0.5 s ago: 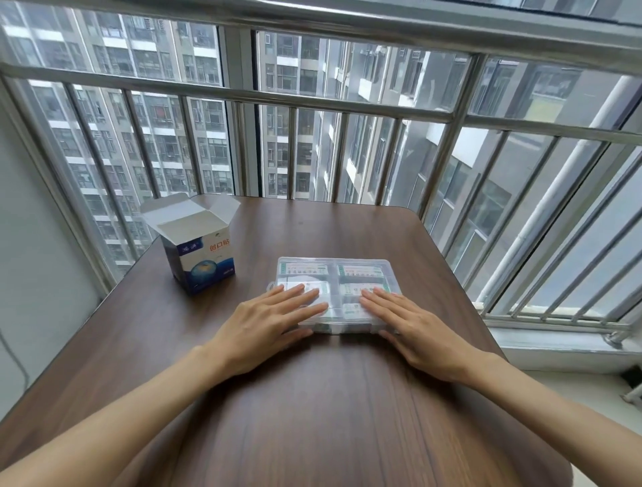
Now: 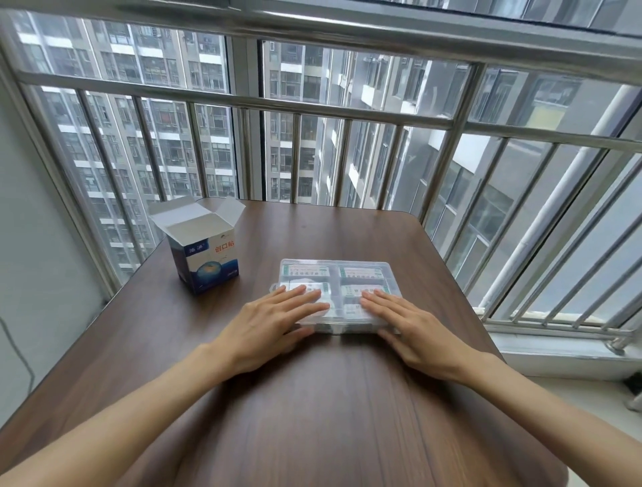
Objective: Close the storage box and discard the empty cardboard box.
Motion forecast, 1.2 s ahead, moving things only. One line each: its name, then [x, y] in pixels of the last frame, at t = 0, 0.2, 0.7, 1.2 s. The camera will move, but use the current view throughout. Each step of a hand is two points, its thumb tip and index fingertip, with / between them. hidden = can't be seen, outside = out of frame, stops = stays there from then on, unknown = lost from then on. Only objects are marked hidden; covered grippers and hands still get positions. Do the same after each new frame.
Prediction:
left hand: [314, 327]/[326, 302] [318, 329]/[331, 300] [137, 193]/[141, 203] [166, 220]/[184, 231]
right hand: [379, 330]/[361, 298] [377, 323]/[356, 301] [302, 231]/[295, 243] [227, 206]/[233, 219]

